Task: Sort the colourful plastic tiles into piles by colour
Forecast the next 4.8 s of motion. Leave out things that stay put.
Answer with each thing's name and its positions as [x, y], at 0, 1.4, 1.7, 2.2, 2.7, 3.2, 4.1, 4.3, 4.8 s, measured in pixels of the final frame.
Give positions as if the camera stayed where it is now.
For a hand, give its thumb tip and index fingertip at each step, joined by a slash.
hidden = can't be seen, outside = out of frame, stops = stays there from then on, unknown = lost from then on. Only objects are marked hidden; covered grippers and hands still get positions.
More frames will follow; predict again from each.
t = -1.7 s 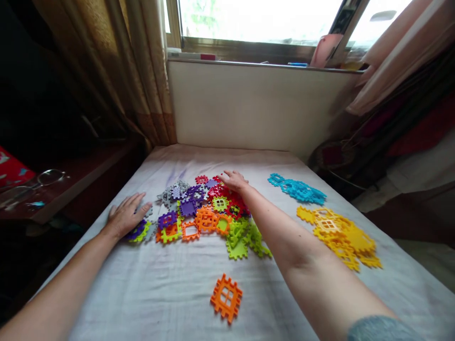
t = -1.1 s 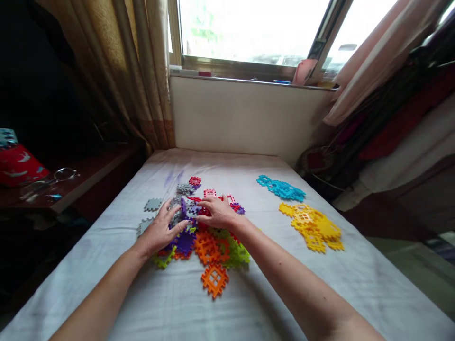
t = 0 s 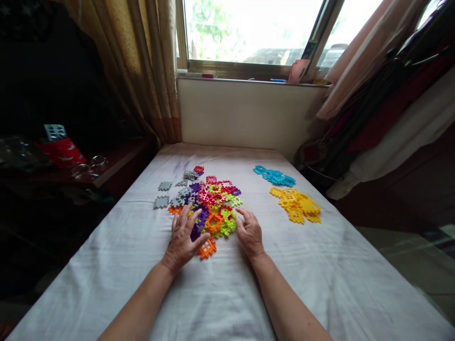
red square frame tile: hidden [229, 211] [230, 210] [203, 229] stops
lime green lattice tile: hidden [222, 225] [222, 225] [222, 225] [225, 226] [259, 213] [262, 212] [262, 212] hidden
lime green lattice tile: hidden hidden hidden hidden [231, 214] [231, 214] [234, 214] [243, 214] [257, 211]
solid purple tile: [197, 228] [184, 236] stops
left hand: [205, 233]/[200, 212] [177, 214]/[175, 206] [179, 214]/[177, 205] stops
right hand: [237, 217]/[234, 209] [232, 218]/[232, 208] [232, 216]/[232, 207] [225, 232]/[226, 221] [226, 236]/[225, 224] [257, 217]/[261, 211] [236, 224]/[237, 220] [246, 220]/[244, 217] [259, 216]/[259, 214]

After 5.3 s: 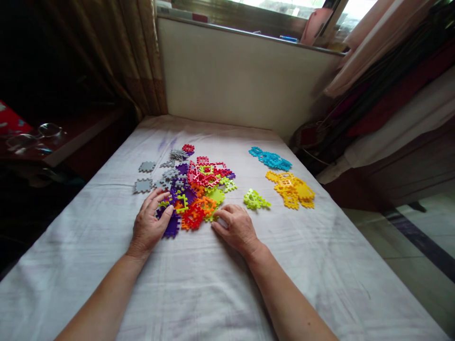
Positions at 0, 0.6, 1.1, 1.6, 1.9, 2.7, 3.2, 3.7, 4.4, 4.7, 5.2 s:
solid lime green tile: [213, 215] [229, 208] [257, 199] [261, 197] [261, 197] [261, 197] hidden hidden hidden hidden hidden
lime green frame tile: [217, 195] [217, 195] [217, 195] [217, 195] [216, 196] [223, 195] [263, 191] [257, 195] [257, 195] [257, 195] hidden
lime green frame tile: [162, 207] [162, 207] [162, 207] [162, 207] [162, 207] [162, 207] [162, 207] [168, 201] [158, 207] [172, 214] [257, 197]
left hand: [171, 205]/[169, 195] [170, 205]/[169, 196] [170, 205]/[169, 196] [173, 207]/[173, 196] [169, 204]/[168, 195] [169, 204]/[169, 195] [169, 204]/[169, 195] [164, 204]/[165, 194] [152, 198]/[147, 185] [164, 203]/[161, 189] [186, 222]/[181, 198]
right hand: [213, 223]/[213, 218] [239, 209]/[237, 214] [263, 199]/[262, 200] [227, 204]/[225, 196] [217, 205]/[217, 196] [225, 204]/[230, 193] [262, 193]/[270, 186] [258, 194]/[261, 188] [191, 212]/[187, 207] [179, 217]/[179, 206] [267, 198]/[265, 195]

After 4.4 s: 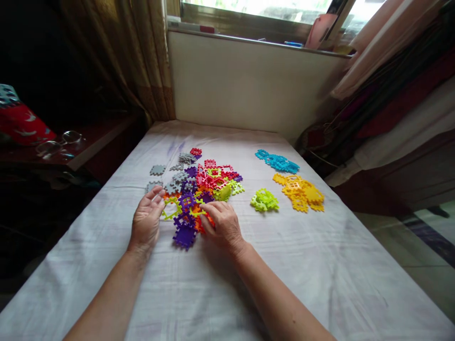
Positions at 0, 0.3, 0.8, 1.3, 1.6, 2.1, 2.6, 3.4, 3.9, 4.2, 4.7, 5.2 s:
heap of mixed-colour plastic tiles: [199, 194] [199, 194] [199, 194] [199, 194] [199, 194] [199, 194] [199, 194] [199, 194] [199, 194] [199, 194] [199, 191] [192, 182]
red square frame tile: [202, 224] [202, 224] [202, 224] [202, 224] [202, 224] [202, 224] [202, 224] [202, 224] [202, 224] [202, 224] [212, 221] [194, 212]
lime green frame tile: [171, 208] [184, 215] [265, 199] [260, 200] [264, 207] [264, 207] hidden hidden hidden hidden hidden hidden
lime green square frame tile: [197, 211] [197, 211] [197, 211] [197, 211] [183, 216] [210, 205] [265, 203] [263, 203] [263, 203] hidden hidden hidden
lime green lattice tile: hidden hidden hidden hidden hidden [193, 195] [193, 195] [189, 193] [188, 184] [256, 187] [264, 201] [271, 200]
solid purple tile: [184, 237] [184, 237] [187, 232] [171, 230] [166, 228] [168, 226] [177, 216] [170, 218] [168, 219] [177, 220] [166, 224] [166, 224]
left hand: [164, 200]/[159, 188] [176, 204]/[172, 191] [196, 224]/[190, 200] [180, 215]/[179, 205] [174, 211]/[175, 207] [174, 210]/[175, 210] [186, 214]/[185, 201] [183, 212]/[184, 217] [180, 209]/[181, 214] [189, 215]/[191, 212] [219, 234]/[225, 214] [183, 209]/[188, 197]
right hand: [201, 214]/[197, 209] [190, 218]/[189, 208] [275, 200]/[273, 197] [263, 204]/[260, 200] [195, 220]/[194, 209] [216, 212]/[218, 201] [268, 206]/[275, 201] [191, 197]/[189, 192] [197, 186]/[197, 185] [260, 186]/[259, 187] [274, 198]/[271, 196] [238, 195]/[233, 181]

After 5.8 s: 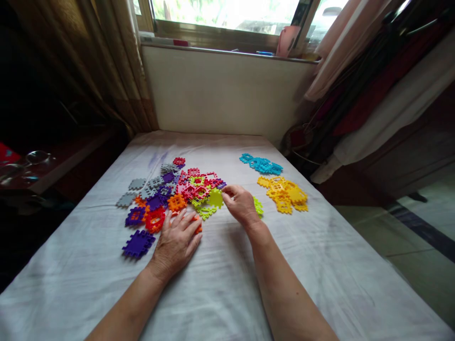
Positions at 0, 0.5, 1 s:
solid lime green tile: [215, 198] [244, 201] [231, 202]
right hand: [226, 194]/[222, 193] [251, 196]/[248, 195] [230, 214]/[230, 203]

